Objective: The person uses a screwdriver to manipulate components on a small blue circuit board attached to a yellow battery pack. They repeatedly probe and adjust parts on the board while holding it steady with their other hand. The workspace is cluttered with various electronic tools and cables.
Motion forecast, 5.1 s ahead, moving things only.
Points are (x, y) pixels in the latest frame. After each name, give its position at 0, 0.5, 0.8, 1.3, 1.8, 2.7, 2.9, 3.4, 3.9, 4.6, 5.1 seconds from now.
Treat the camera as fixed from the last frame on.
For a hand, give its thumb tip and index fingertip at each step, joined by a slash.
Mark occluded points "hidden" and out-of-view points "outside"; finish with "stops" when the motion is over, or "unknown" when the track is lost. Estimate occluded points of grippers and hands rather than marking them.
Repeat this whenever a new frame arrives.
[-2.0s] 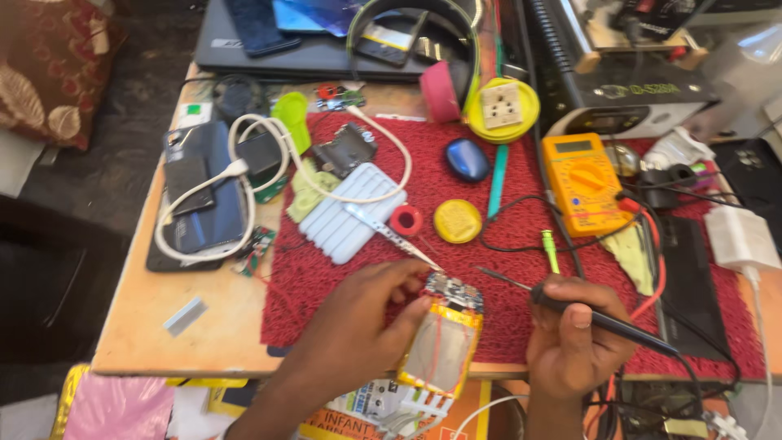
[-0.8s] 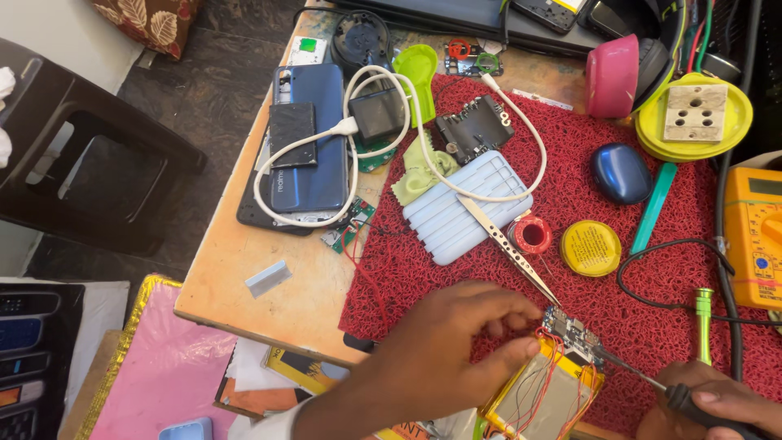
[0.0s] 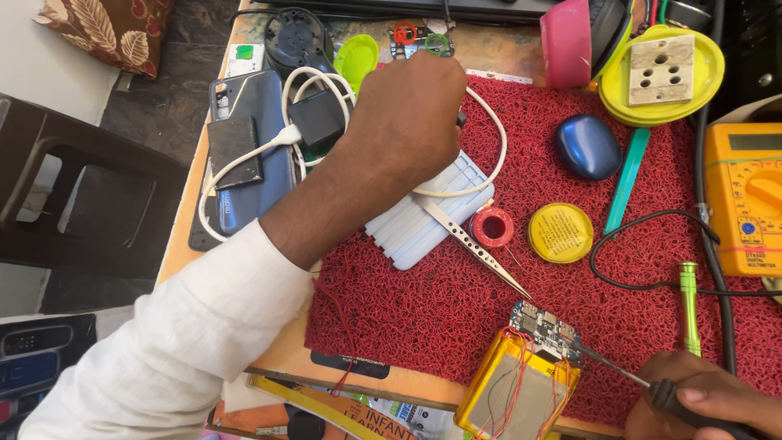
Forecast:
black-handled soldering iron (screwdriver-like tool): (663, 395) (656, 400) (661, 405) (658, 398) (656, 396) (661, 396) (654, 426) outside (667, 435) outside outside
small blue circuit board with yellow battery pack: (545, 331) (545, 331) (545, 331) (545, 331) (545, 331) (549, 339) (549, 335) (558, 339) stops
left hand: (442, 119)/(438, 105) (420, 125)/(441, 118) (423, 106)/(465, 95) (433, 107)/(439, 101) (426, 99)/(423, 93) (544, 310)/(556, 292) (538, 303)/(555, 283) (547, 305)/(559, 273) (550, 307)/(560, 291) (557, 303)/(581, 276) (554, 302)/(577, 277)
right hand: (696, 420)/(673, 401) (693, 435)/(670, 409) outside/(675, 419) (699, 429)/(670, 392) (702, 434)/(691, 399) outside/(697, 401) outside/(680, 418) outside outside outside outside

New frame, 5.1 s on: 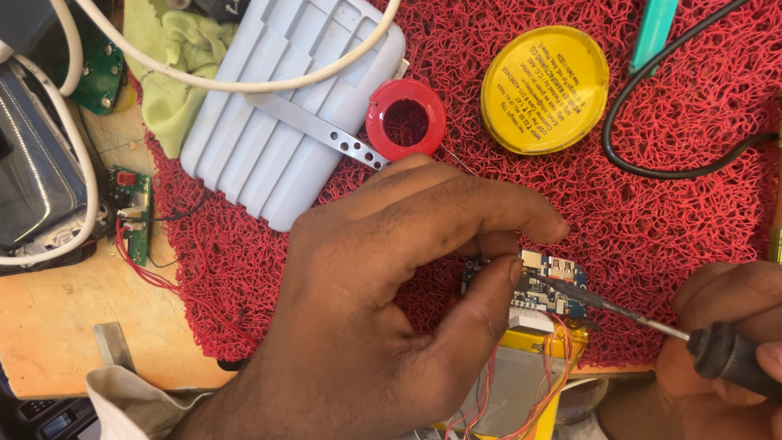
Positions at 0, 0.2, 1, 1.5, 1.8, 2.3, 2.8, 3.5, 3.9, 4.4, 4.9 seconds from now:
left hand: (501, 272)/(542, 221) (510, 274)/(548, 224) (503, 279)/(538, 232) (510, 275)/(545, 235) (511, 278)/(552, 235) (503, 279)/(541, 239) (498, 275)/(543, 237) (501, 267)/(547, 230) (501, 269)/(548, 233) (500, 273)/(547, 237) (501, 269)/(544, 240)
right hand: (762, 379)/(718, 383) outside/(742, 380) (763, 343)/(742, 376) (764, 372)/(738, 384) (766, 385)/(727, 387) (763, 369)/(748, 388) (761, 368)/(740, 386) (717, 367)/(715, 363) (775, 355)/(740, 385) (768, 354)/(742, 386) (768, 380)/(730, 383)

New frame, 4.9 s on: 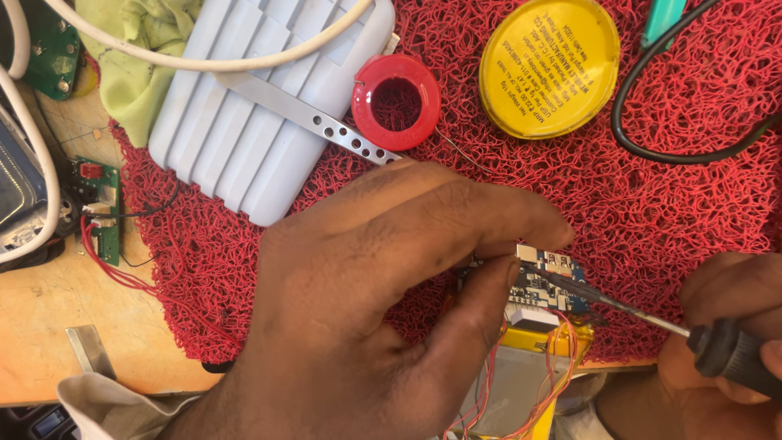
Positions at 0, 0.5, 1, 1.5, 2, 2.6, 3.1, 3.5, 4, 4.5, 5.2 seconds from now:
black-handled soldering iron (screwdriver-like tool): (707, 342) (715, 355) (712, 351) (727, 347) (752, 346) (745, 346) (746, 348) (744, 347) (749, 347) (729, 298) (746, 298)
left hand: (501, 260)/(547, 226) (495, 269)/(543, 228) (496, 270)/(537, 222) (496, 286)/(527, 225) (506, 287)/(531, 225) (501, 282)/(534, 226) (515, 267)/(552, 227) (516, 262)/(555, 224) (501, 270)/(536, 234) (508, 248)/(539, 229) (511, 265)/(542, 228)
right hand: (768, 363)/(729, 367) (777, 369)/(741, 378) outside/(740, 365) (781, 368)/(740, 370) (778, 376)/(744, 375) (769, 378)/(743, 377) (758, 382)/(740, 381) (754, 375)/(742, 376) (765, 382)/(742, 379) (776, 379)/(750, 373) outside/(763, 369)

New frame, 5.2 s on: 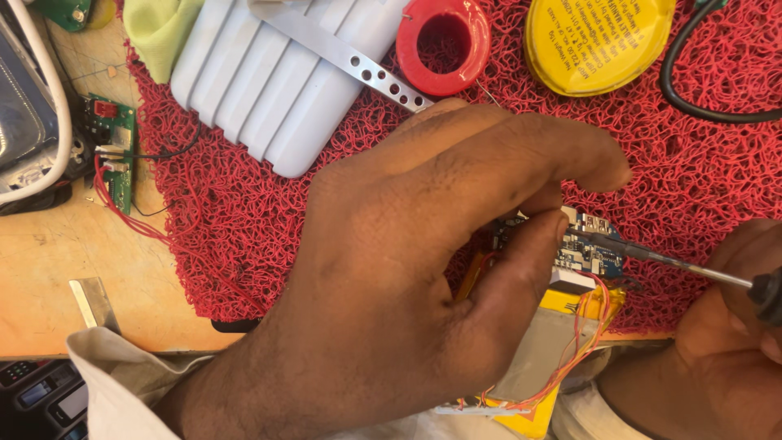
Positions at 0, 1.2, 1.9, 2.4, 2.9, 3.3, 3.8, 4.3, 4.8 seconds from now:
black-handled soldering iron (screwdriver-like tool): (739, 282) (754, 292) (757, 306) (729, 311) (733, 309) (730, 305) (733, 309) (745, 318) (738, 311)
small blue circuit board with yellow battery pack: (575, 243) (570, 243) (570, 233) (547, 233) (524, 224) (520, 223) (522, 224) (529, 220) (534, 219)
left hand: (544, 220)/(583, 177) (449, 122)/(448, 77) (547, 249)/(542, 177) (524, 247)/(529, 175) (516, 237)/(516, 169) (515, 246)/(513, 137) (517, 247)/(515, 139) (521, 244)/(526, 136) (524, 244)/(532, 135)
right hand: outside/(751, 350) outside/(756, 346) outside/(765, 350) outside/(762, 360) outside/(781, 366) (763, 294)/(761, 339) outside/(781, 365) outside outside/(774, 370)

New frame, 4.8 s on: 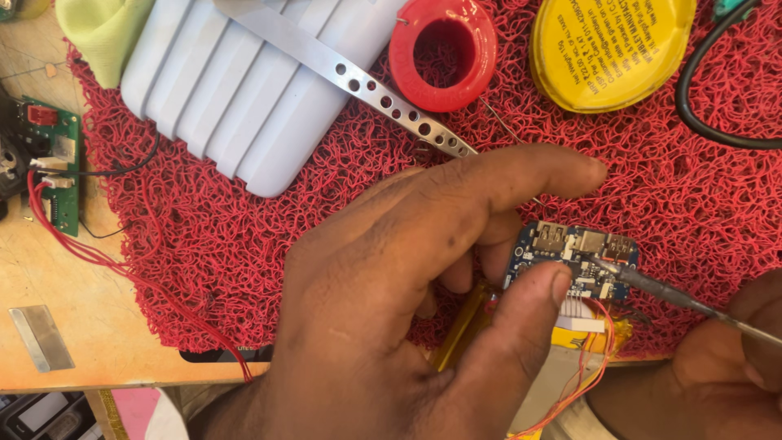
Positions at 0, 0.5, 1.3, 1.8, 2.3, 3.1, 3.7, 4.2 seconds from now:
black-handled soldering iron (screwdriver-like tool): (728, 320) (732, 323) (739, 331) (728, 289) (723, 292) (715, 298) (720, 304) (722, 299)
small blue circuit board with yellow battery pack: (575, 263) (570, 263) (571, 274) (583, 250) (573, 241) (567, 244) (569, 254) (567, 255)
left hand: (552, 281)/(568, 156) (552, 281)/(562, 157) (552, 287)/(559, 181) (562, 249)/(556, 229) (560, 233)/(549, 217) (556, 239)/(543, 215) (559, 249)/(545, 227) (557, 247)/(543, 225)
right hand: outside/(759, 380) outside/(780, 367) outside/(774, 386) outside/(772, 390) unknown

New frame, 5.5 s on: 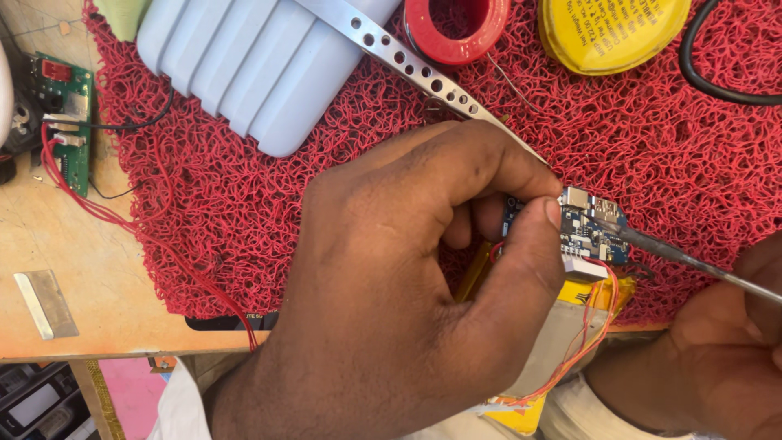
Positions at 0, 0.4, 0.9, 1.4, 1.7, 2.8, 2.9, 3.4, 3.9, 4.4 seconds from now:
black-handled soldering iron (screwdriver-like tool): (723, 276) (737, 283) (739, 284) (741, 288) (744, 308) (680, 352) (681, 351) (695, 347) stops
small blue circuit board with yellow battery pack: (568, 225) (574, 225) (573, 224) (573, 223) (581, 221) (603, 244) (603, 243) (609, 240) stops
left hand: (557, 215)/(539, 200) (561, 213)/(545, 200) (560, 212)/(544, 199) (559, 211)/(544, 198) (559, 213)/(546, 196) (558, 249)/(548, 227) (559, 248)/(548, 226) (560, 242)/(560, 220) (559, 242)/(561, 215) (564, 240)/(563, 211)
right hand: outside/(766, 356) outside/(757, 355) outside/(749, 353) outside/(744, 354) outside/(739, 355) (775, 358)/(741, 335) (773, 358)/(737, 335) (760, 356)/(723, 333) (757, 356)/(714, 332) (760, 360)/(708, 333)

